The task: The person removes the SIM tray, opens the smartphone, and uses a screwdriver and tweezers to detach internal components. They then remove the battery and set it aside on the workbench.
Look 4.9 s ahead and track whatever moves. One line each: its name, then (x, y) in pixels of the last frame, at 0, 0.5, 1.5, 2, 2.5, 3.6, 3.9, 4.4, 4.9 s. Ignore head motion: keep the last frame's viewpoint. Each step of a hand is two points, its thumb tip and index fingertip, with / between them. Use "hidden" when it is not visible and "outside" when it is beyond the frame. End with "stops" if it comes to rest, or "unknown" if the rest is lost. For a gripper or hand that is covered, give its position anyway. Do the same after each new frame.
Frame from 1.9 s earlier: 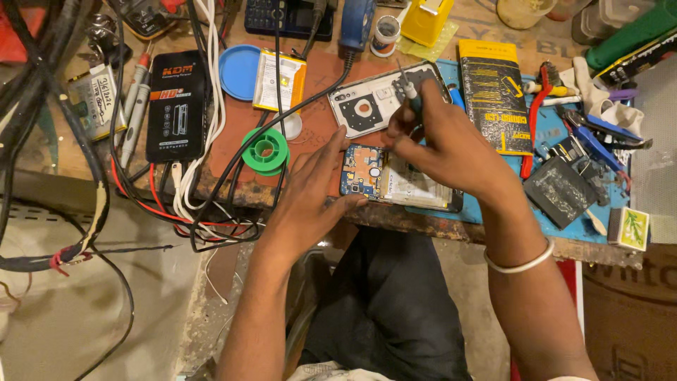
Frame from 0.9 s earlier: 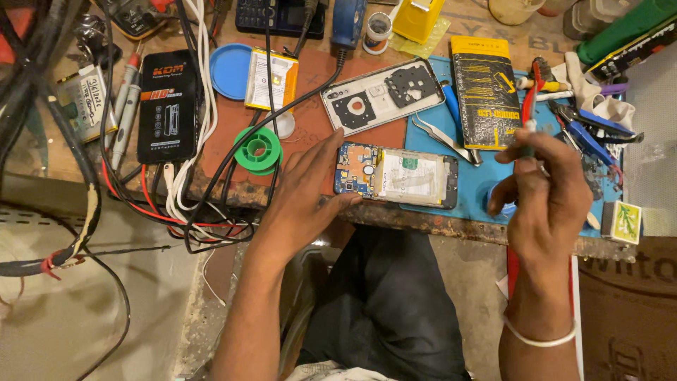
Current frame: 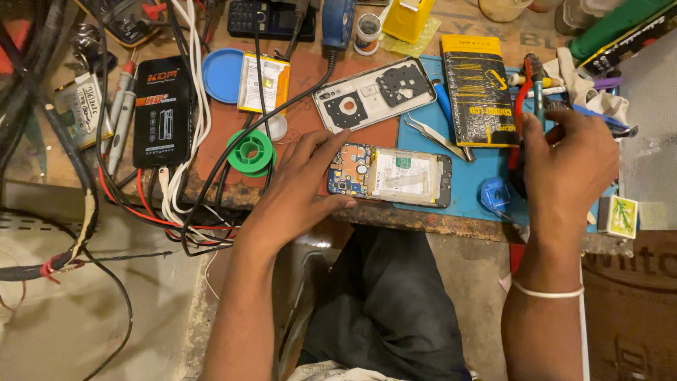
green and white precision screwdriver: (538, 103) (518, 119) stops
curved metal tweezers: (436, 137) (423, 129) (428, 208) (422, 209) (422, 211) (420, 215) (421, 218) (428, 220) (419, 218)
left hand: (350, 207)/(345, 129) (352, 206)/(349, 132) (353, 211)/(347, 128) (354, 210)/(348, 129) (353, 209)/(348, 130) (354, 209)/(353, 136) stops
right hand: (527, 123)/(547, 119) (423, 135)/(430, 124) (407, 214)/(416, 191) (401, 213)/(406, 195) (400, 215)/(405, 200) (401, 215)/(407, 201) (400, 218)/(404, 206) (403, 220)/(411, 205) (398, 221)/(404, 207)

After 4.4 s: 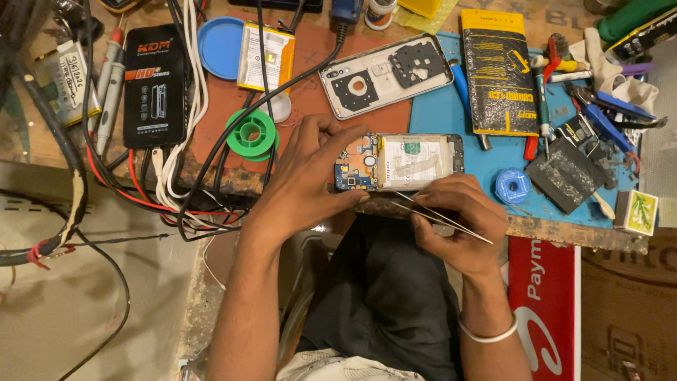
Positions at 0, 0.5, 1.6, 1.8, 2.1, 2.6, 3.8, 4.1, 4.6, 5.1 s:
curved metal tweezers: (443, 219) (433, 217) (446, 221) (458, 206) (502, 205) (498, 160) (464, 170) (456, 174) (456, 161) (474, 138)
right hand: (411, 215)/(422, 199) (406, 215)/(414, 201) (418, 213)/(432, 198) (437, 198)/(450, 187) (477, 187)/(489, 174) (489, 155)/(473, 130) (471, 159)/(468, 141) (457, 163)/(457, 144) (477, 156)/(462, 141) (434, 161)/(450, 148)

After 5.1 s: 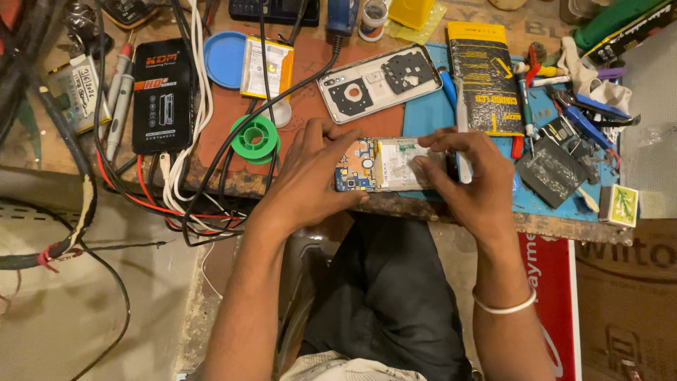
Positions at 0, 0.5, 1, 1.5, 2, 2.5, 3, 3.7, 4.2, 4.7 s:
curved metal tweezers: (462, 132) (445, 129) (448, 137) (451, 141) (452, 143) (454, 146) (452, 149) (481, 93) (483, 96) (549, 99)
opened smartphone body with blue circuit board: (397, 164) (396, 166) (397, 168) (398, 168) (398, 168) (399, 169) (398, 169) (406, 117) (367, 134) (327, 151)
white phone battery with yellow edges and green tab: (405, 164) (401, 167) (403, 168) (404, 168) (404, 169) (406, 170) (404, 169) (387, 140) (374, 118) (328, 132)
left hand: (359, 201)/(357, 131) (377, 200)/(366, 134) (377, 202)/(367, 136) (378, 204)/(367, 137) (377, 204)/(368, 138) (377, 206)/(369, 138) (377, 205)/(368, 136) (374, 85)/(402, 115) (349, 90)/(397, 111) (284, 114)/(355, 108)
right hand: (426, 155)/(440, 143) (416, 150)/(427, 149) (422, 154)/(429, 156) (424, 158)/(430, 159) (425, 159)/(431, 161) (420, 154)/(431, 164) (421, 154)/(431, 166) (423, 100)/(448, 117) (429, 124)/(452, 119) (438, 176)/(457, 133)

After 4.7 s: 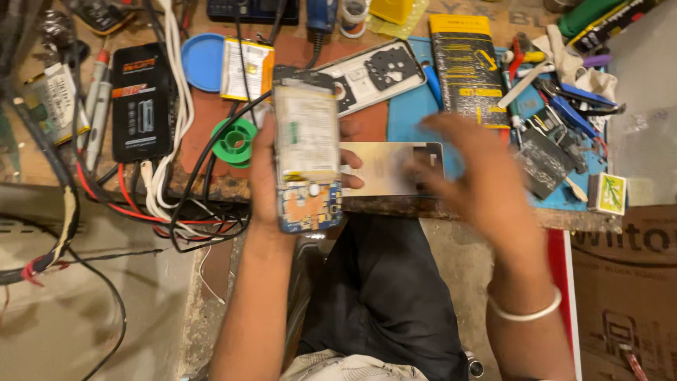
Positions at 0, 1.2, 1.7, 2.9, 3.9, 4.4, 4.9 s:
opened smartphone body with blue circuit board: (308, 151) (352, 172) (341, 180) (352, 183) (351, 196) (335, 176) (321, 129)
white phone battery with yellow edges and green tab: (308, 132) (359, 142) (347, 150) (367, 167) (387, 189) (448, 148) (512, 153)
left hand: (261, 117)/(333, 107) (326, 142)/(366, 153) (333, 152)/(373, 124) (348, 170)/(370, 122) (326, 173)/(376, 134) (307, 144)/(363, 110) (280, 105)/(305, 93)
right hand: (421, 169)/(437, 125) (363, 160)/(360, 183) (340, 177)/(363, 207) (359, 178)/(379, 171) (390, 179)/(392, 177) (463, 156)/(443, 146) (521, 168)/(508, 158)

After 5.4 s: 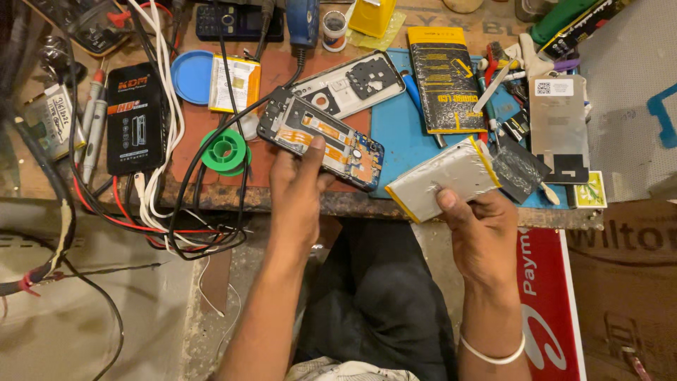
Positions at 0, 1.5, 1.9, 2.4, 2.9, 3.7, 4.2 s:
opened smartphone body with blue circuit board: (320, 139) (325, 147) stops
white phone battery with yellow edges and green tab: (443, 179) (406, 223) (380, 239) (388, 224) (385, 233) (464, 181) (538, 123)
left hand: (316, 142)/(324, 131) (386, 247)/(383, 235) (352, 236)/(375, 229) (375, 250)/(379, 229) (376, 258)/(376, 233) (365, 240)/(351, 201) (332, 190)/(346, 109)
right hand: (448, 195)/(446, 182) (429, 207)/(423, 237) (392, 236)/(384, 233) (405, 229)/(397, 221) (401, 239)/(396, 230) (484, 186)/(487, 178) (566, 125)/(586, 119)

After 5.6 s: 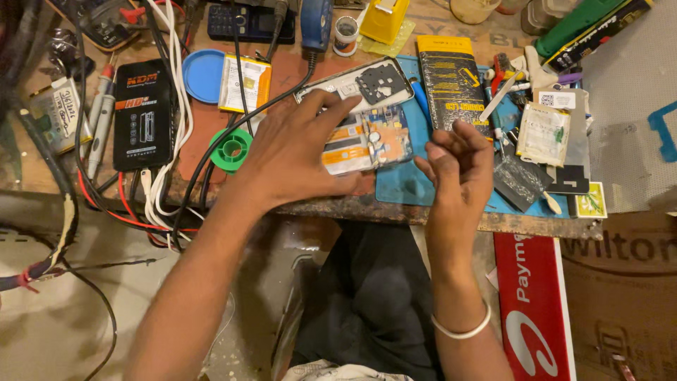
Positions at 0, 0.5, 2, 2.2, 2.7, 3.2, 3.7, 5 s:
opened smartphone body with blue circuit board: (349, 146) (382, 136) (397, 219) (401, 222) (402, 224) (406, 234) (401, 230) (342, 179)
left hand: (357, 184)/(353, 100) (392, 161)/(344, 88) (395, 262)/(402, 162) (392, 260)/(402, 169) (388, 257)/(401, 173) (397, 265)/(410, 182) (393, 262)/(404, 177) (305, 197)/(356, 132)
right hand: (434, 153)/(451, 125) (414, 144)/(418, 120) (488, 218)/(556, 201) (481, 225)/(565, 203) (461, 224)/(541, 219) (450, 210)/(523, 197) (465, 216)/(546, 200) (378, 257)/(373, 226)

